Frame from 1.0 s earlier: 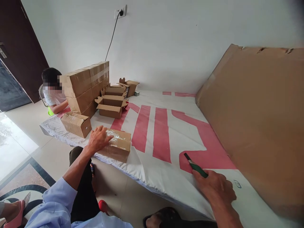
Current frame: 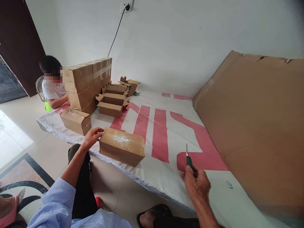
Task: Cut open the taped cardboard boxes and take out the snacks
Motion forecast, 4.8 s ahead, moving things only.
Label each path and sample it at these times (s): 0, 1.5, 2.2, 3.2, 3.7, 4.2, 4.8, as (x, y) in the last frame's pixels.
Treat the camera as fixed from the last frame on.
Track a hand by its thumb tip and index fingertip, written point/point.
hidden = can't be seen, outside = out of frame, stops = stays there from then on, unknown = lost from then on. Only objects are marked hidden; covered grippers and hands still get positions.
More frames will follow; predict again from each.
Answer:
green utility knife: (190, 163) (129, 134) (126, 130) (133, 132) (146, 135) (194, 142) (184, 161)
left hand: (104, 134)/(104, 133) (111, 137)/(113, 134) (110, 134)/(112, 131) (109, 135)/(112, 131) (110, 134)/(113, 131) (110, 139)/(111, 129) (110, 150)/(114, 124)
right hand: (185, 165)/(186, 166) (129, 135)/(131, 139) (131, 132)/(132, 136) (135, 132)/(137, 136) (150, 135)/(152, 142) (195, 145)/(189, 147) (175, 160)/(180, 153)

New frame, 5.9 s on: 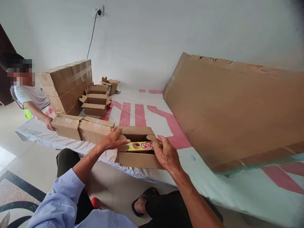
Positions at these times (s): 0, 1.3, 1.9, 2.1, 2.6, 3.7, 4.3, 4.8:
small taped cardboard box: (138, 149) (131, 149) (136, 151) (135, 150) stops
yellow snack box: (140, 146) (140, 146) (140, 146) (142, 147) (142, 146) (137, 121) (129, 108) (125, 114)
left hand: (131, 142)/(126, 131) (118, 147)/(119, 140) (120, 149)/(122, 142) (117, 140)/(124, 136) (115, 145)/(115, 146) (123, 112)/(118, 104) (118, 107)/(114, 110) (117, 120)/(114, 118)
right hand: (152, 143)/(154, 136) (143, 148)/(149, 140) (160, 148)/(154, 139) (153, 151)/(145, 144) (149, 153)/(145, 148) (144, 119)/(137, 117) (135, 112)/(133, 109) (132, 115)/(129, 115)

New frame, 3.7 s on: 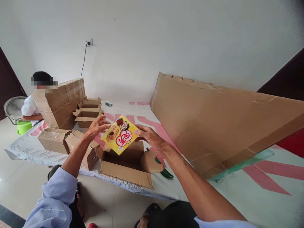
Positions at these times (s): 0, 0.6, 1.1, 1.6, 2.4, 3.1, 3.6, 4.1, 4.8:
small taped cardboard box: (126, 163) (126, 163) (126, 163) (126, 163) (126, 163) (128, 172) (129, 168) (121, 131) (90, 132)
yellow snack box: (121, 134) (116, 121) (116, 127) (116, 128) (116, 128) (123, 126) (128, 125) (145, 121) (109, 133)
left hand: (112, 125)/(108, 118) (108, 121)/(105, 123) (110, 132)/(107, 131) (109, 130)/(108, 132) (112, 133)/(109, 132) (125, 174)/(119, 162) (127, 181)/(128, 181) (109, 138)/(111, 142) (80, 139)/(84, 140)
right hand: (131, 131)/(126, 129) (124, 124)/(123, 122) (123, 127)/(121, 127) (123, 128)/(121, 128) (123, 129)/(122, 129) (128, 130)/(132, 129) (133, 130)/(137, 129) (146, 128)/(148, 131) (112, 138)/(115, 136)

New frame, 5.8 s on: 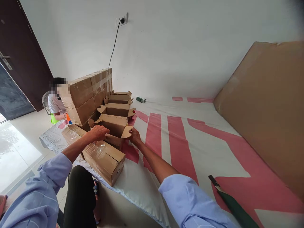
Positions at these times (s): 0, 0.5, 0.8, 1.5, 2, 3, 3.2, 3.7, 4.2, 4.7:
green utility knife: (234, 205) (234, 205) (234, 205) (234, 205) (234, 205) (232, 202) (227, 198) (220, 189) (225, 188) hidden
small taped cardboard box: (112, 129) (112, 127) (111, 125) (113, 117) (114, 113) (115, 109) stops
left hand: (103, 136)/(106, 137) (108, 134)/(109, 132) (111, 137)/(112, 132) (116, 124)/(116, 121) (119, 118)/(118, 115) (119, 114)/(119, 109) (116, 116)/(117, 111) (124, 140)/(123, 139) (126, 145)/(120, 148) (119, 144)/(121, 139)
right hand: (126, 134)/(126, 131) (125, 132)/(125, 127) (126, 141)/(125, 134) (140, 162)/(134, 157) (153, 165)/(146, 162) (224, 205)/(229, 211) (230, 201)/(236, 213) (231, 199)/(229, 203) (235, 205)/(233, 201) unknown

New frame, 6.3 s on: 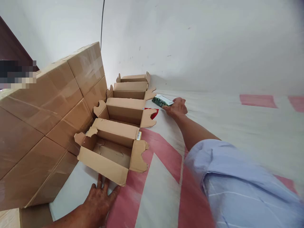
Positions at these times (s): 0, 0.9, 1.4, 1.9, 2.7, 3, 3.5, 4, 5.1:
left hand: outside/(118, 185) outside/(119, 182) (116, 182)/(116, 162) outside outside outside outside outside outside

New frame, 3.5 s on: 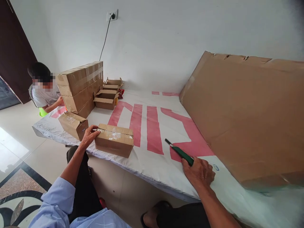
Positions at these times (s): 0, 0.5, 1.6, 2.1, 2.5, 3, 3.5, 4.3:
green utility knife: (182, 154) (185, 156) (184, 151) (160, 134) (134, 128) (125, 127) (124, 125) (154, 133)
small taped cardboard box: (114, 141) (119, 141) (123, 140) (123, 140) (123, 141) (123, 141) (128, 142) (142, 149)
left hand: (100, 132)/(99, 129) (104, 131)/(105, 129) (107, 130)/(108, 129) (108, 128)/(108, 130) (107, 129)/(108, 130) (108, 132)/(108, 130) (113, 135)/(113, 132) (123, 140)/(123, 137)
right hand: (185, 158)/(190, 156) (132, 151)/(132, 144) (185, 155)/(185, 156) (166, 135)/(166, 143) (140, 127)/(141, 136) (130, 125)/(135, 134) (129, 123)/(137, 132) (162, 131)/(162, 141)

